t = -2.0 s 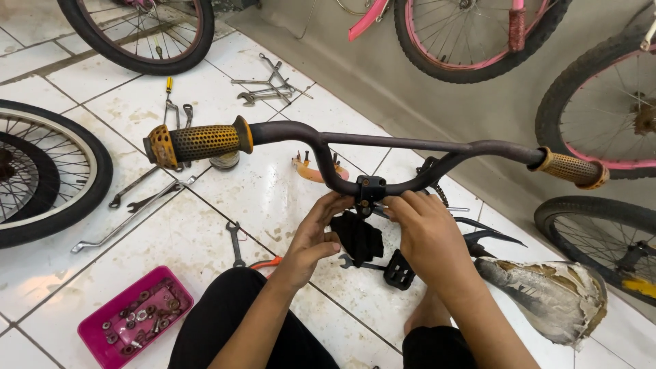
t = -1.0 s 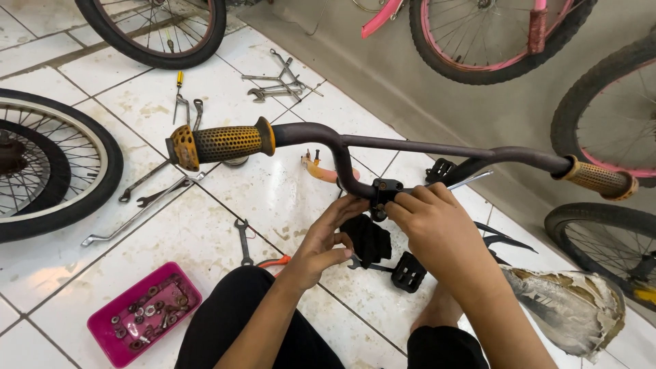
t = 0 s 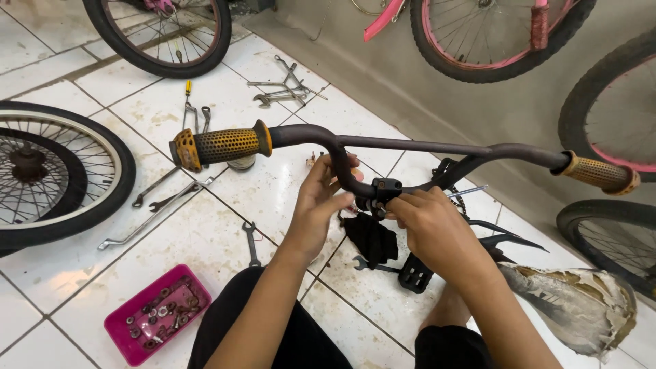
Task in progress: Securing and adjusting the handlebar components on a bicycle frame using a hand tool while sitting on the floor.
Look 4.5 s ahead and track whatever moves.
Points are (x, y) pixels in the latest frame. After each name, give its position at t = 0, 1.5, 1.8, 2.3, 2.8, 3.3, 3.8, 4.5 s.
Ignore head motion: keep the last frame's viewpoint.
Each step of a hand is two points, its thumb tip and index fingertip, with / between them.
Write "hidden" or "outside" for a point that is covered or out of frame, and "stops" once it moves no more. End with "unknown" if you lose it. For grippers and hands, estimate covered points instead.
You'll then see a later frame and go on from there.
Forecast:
slim silver wrench: (434, 199) (435, 215) (435, 210) (438, 210) (435, 213) (421, 227) (409, 234) (425, 228)
left hand: (357, 201)/(355, 162) (367, 255)/(362, 200) (358, 254)/(357, 199) (349, 253)/(359, 201) (348, 241)/(365, 213) (360, 226)/(354, 166) (363, 229)/(353, 170) (361, 245)/(357, 195)
right hand: (401, 210)/(394, 225) (408, 220)/(395, 213) (423, 220)/(395, 210) (420, 224)/(394, 220) (401, 217)/(388, 217) (392, 214)/(388, 219) (388, 214)/(379, 227) (404, 219)/(394, 222)

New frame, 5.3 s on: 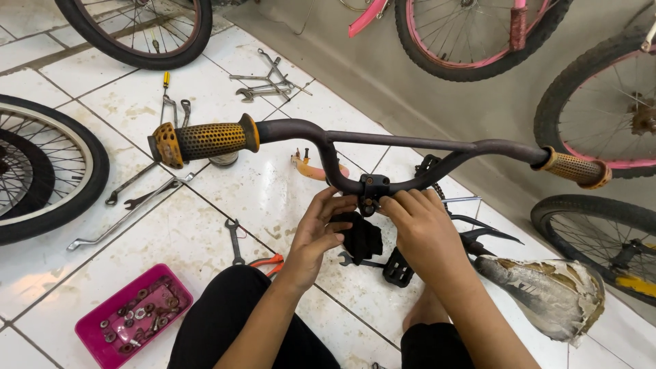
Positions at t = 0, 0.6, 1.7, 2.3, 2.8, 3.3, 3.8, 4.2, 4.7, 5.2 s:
slim silver wrench: (427, 202) (426, 194) (421, 195) (396, 225) (396, 222) (412, 208) (424, 208) (432, 204) (423, 198) (421, 206)
left hand: (344, 238)/(341, 185) (345, 239)/(337, 180) (340, 174)/(343, 158) (353, 194)/(345, 166) (354, 247)/(346, 190) (349, 247)/(342, 190) (350, 246)/(345, 191) (348, 245)/(342, 190) (345, 243)/(341, 189) (341, 245)/(344, 187)
right hand: (400, 211)/(381, 206) (398, 210)/(376, 208) (384, 200)/(375, 206) (370, 204)/(363, 218) (374, 210)/(374, 226) (404, 206)/(397, 215) (406, 216)/(382, 205) (414, 207)/(390, 199) (410, 210)/(381, 205) (393, 208)/(381, 217)

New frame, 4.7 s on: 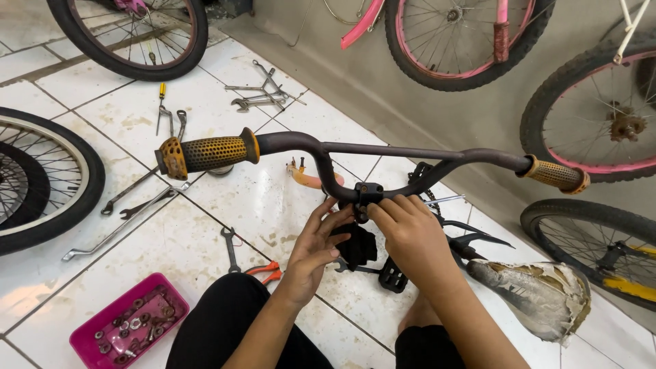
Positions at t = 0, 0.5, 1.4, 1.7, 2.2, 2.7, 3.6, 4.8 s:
slim silver wrench: (414, 205) (412, 213) (385, 233) (393, 233) (416, 218) (417, 208) (420, 198) (406, 221)
left hand: (339, 250)/(335, 197) (336, 251)/(338, 195) (325, 177)/(334, 153) (353, 213)/(342, 168) (358, 275)/(344, 200) (349, 274)/(341, 201) (350, 273)/(344, 202) (347, 172)/(338, 168)
right hand: (402, 217)/(374, 212) (386, 215)/(374, 224) (368, 207)/(360, 230) (375, 215)/(365, 232) (392, 216)/(379, 213) (392, 215)/(373, 215) (385, 214)/(373, 215) (375, 209)/(384, 225)

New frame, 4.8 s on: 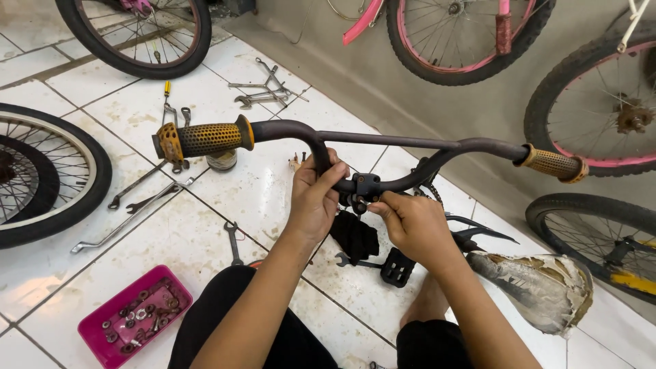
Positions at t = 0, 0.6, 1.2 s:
slim silver wrench: (404, 213) (372, 248) (383, 259)
left hand: (344, 164)/(335, 161) (344, 179)/(332, 169) (349, 198)/(332, 163)
right hand: (373, 201)/(382, 217) (371, 205)/(375, 238) (373, 207)/(363, 234)

